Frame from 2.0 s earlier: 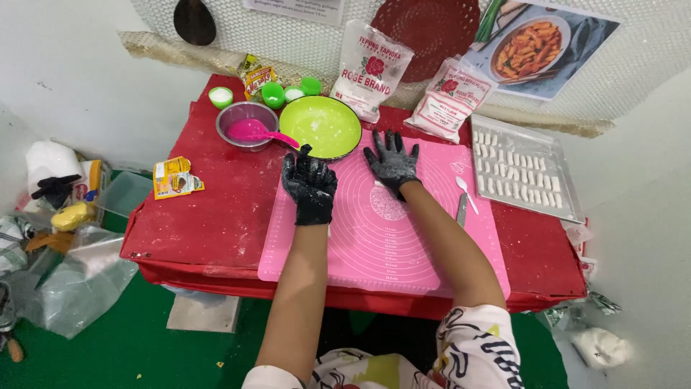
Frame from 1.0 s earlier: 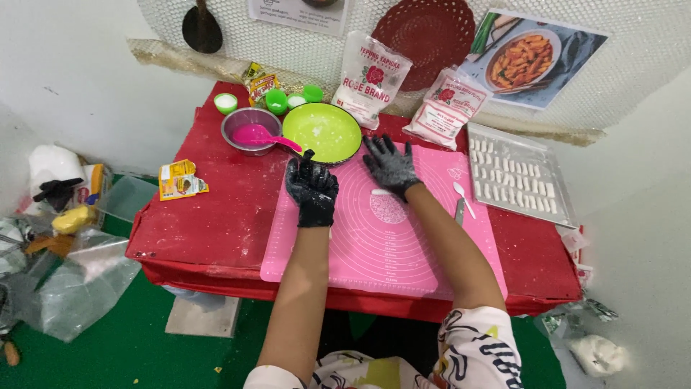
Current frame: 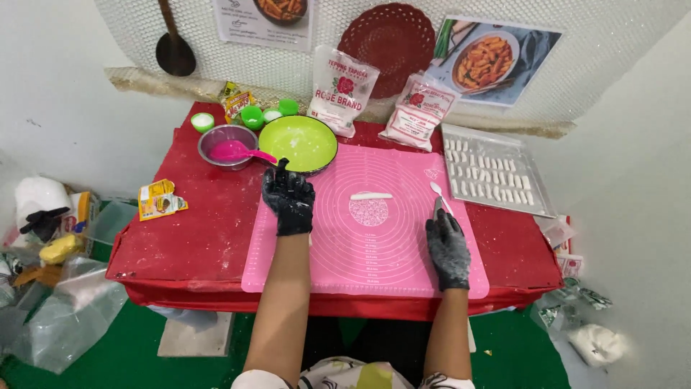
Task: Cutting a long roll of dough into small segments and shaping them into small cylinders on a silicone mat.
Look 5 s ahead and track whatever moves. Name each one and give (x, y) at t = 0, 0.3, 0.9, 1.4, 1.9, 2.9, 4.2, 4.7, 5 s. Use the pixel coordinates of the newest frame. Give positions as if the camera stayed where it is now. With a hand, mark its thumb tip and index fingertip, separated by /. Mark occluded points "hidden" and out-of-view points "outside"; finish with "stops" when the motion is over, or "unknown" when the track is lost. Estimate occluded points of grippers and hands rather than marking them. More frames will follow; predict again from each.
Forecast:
green-handled knife: (437, 214) (445, 214) (442, 211) (441, 222) (445, 215) hidden (416, 168) stops
long white dough roll: (371, 197) (371, 197) (371, 197) (371, 197) (371, 197) (371, 197) hidden (369, 218) (361, 192)
small white dough scrap: hidden (289, 185) (272, 205) (287, 214) (293, 222) stops
left hand: (270, 169)/(283, 159) (264, 164)/(274, 153) (262, 188)/(251, 169) (274, 181)/(265, 175) (285, 191)/(282, 172) (300, 216)/(291, 193) (306, 215)/(278, 186) stops
right hand: (428, 222)/(439, 210) (424, 229)/(437, 215) (432, 237)/(437, 221) (433, 238)/(440, 225) (444, 235)/(449, 226) (414, 207)/(430, 177) (352, 213)/(341, 186) (349, 216)/(350, 183) (339, 163)/(346, 140)

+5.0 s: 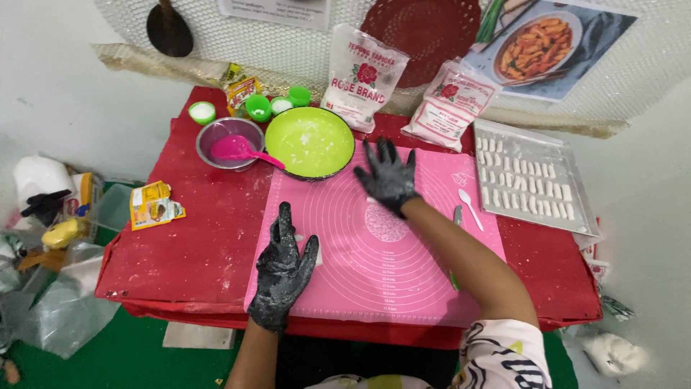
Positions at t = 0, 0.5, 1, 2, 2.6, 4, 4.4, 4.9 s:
long white dough roll: (376, 200) (384, 215) (394, 234) (380, 199) (382, 235) hidden hidden (391, 205)
left hand: (316, 239)/(284, 206) (314, 238)/(285, 204) (314, 238)/(291, 204) (313, 239)/(287, 203) (319, 241)/(291, 205) (308, 239)/(305, 226) (314, 242)/(308, 214) (318, 243)/(311, 215)
right hand: (353, 172)/(361, 143) (353, 187)/(360, 157) (399, 239)/(397, 196) (357, 160)/(367, 128) (365, 235)/(364, 196) (359, 210)/(358, 178) (367, 231)/(365, 197) (363, 151)/(375, 127)

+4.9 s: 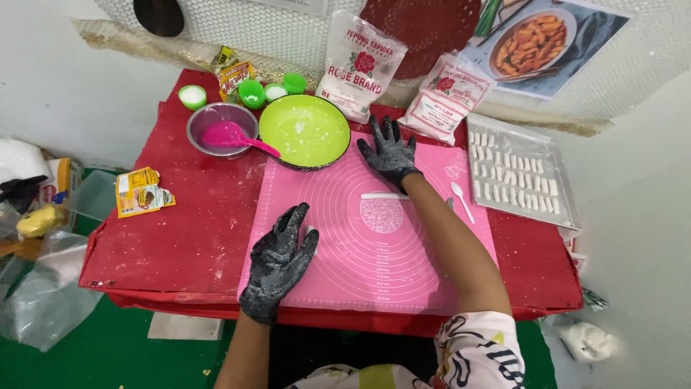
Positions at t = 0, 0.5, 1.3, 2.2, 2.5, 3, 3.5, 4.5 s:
green-handled knife: (449, 206) (449, 206) (449, 206) (470, 228) (474, 229) (444, 224) (436, 224) (430, 225)
left hand: (314, 233)/(307, 205) (315, 231)/(307, 204) (314, 233)/(305, 202) (298, 229)/(290, 205) (291, 227)/(281, 201) (293, 230)/(287, 206) (295, 234)/(293, 211) (292, 240)/(297, 221)
right hand: (358, 142)/(370, 118) (359, 213)/(361, 177) (379, 134)/(391, 104) (433, 252)/(450, 240) (441, 247)/(450, 242) (411, 245)/(416, 235) (406, 247)/(409, 233) (405, 249)/(409, 235)

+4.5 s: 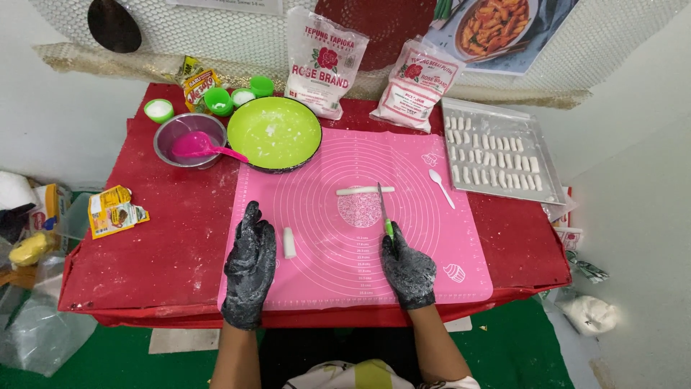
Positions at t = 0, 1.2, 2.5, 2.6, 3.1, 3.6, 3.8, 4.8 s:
green-handled knife: (385, 217) (386, 218) (392, 218) (391, 218) (392, 218) (389, 217) (389, 217) (369, 219)
right hand: (385, 242)/(389, 227) (386, 240)/(391, 226) (384, 240)/(394, 222) (385, 239)/(394, 222) (386, 239)/(393, 223) (383, 240)/(391, 222) (383, 240)/(391, 222) (369, 243)/(375, 226)

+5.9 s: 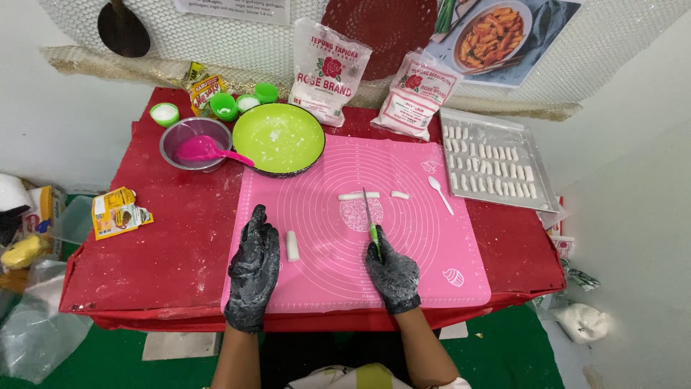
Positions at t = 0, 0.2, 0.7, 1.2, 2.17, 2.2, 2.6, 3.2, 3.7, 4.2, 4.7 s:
green-handled knife: (371, 223) (371, 223) (371, 222) (373, 222) (380, 221) (380, 221) (375, 220) (378, 221) (357, 224) stops
right hand: (369, 248)/(374, 232) (369, 248)/(374, 231) (368, 246)/(373, 231) (370, 245)/(375, 231) (374, 242)/(381, 229) (374, 241)/(380, 228) (369, 241)/(376, 228) (371, 245)/(379, 228) (356, 254)/(360, 233) stops

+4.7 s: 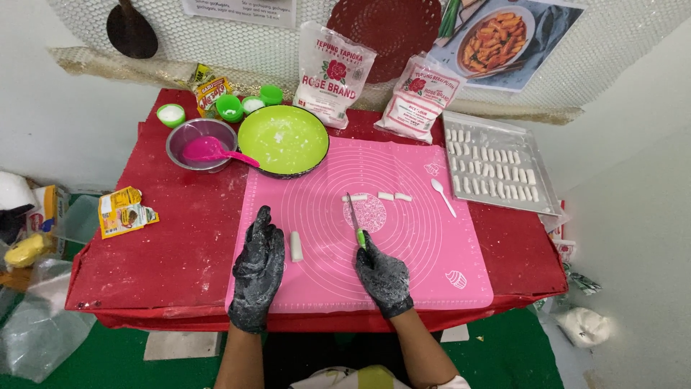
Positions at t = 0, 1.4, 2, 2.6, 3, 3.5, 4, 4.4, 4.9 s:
green-handled knife: (357, 227) (310, 251) (306, 249) (322, 255) (323, 254) (322, 257) (331, 248) (332, 246) (337, 239)
left hand: (282, 249)/(285, 231) (264, 233)/(252, 214) (306, 248)/(263, 214) (298, 240)/(256, 211) (291, 237)/(267, 215) (287, 234)/(271, 218) (279, 231)/(275, 222) (281, 233)/(276, 213) (279, 234)/(270, 221)
right hand: (359, 254)/(363, 237) (321, 273)/(318, 257) (316, 272)/(315, 257) (340, 268)/(338, 260) (341, 270)/(339, 257) (344, 271)/(340, 261) (351, 266)/(349, 256) (353, 266)/(351, 255) (355, 260)/(354, 250)

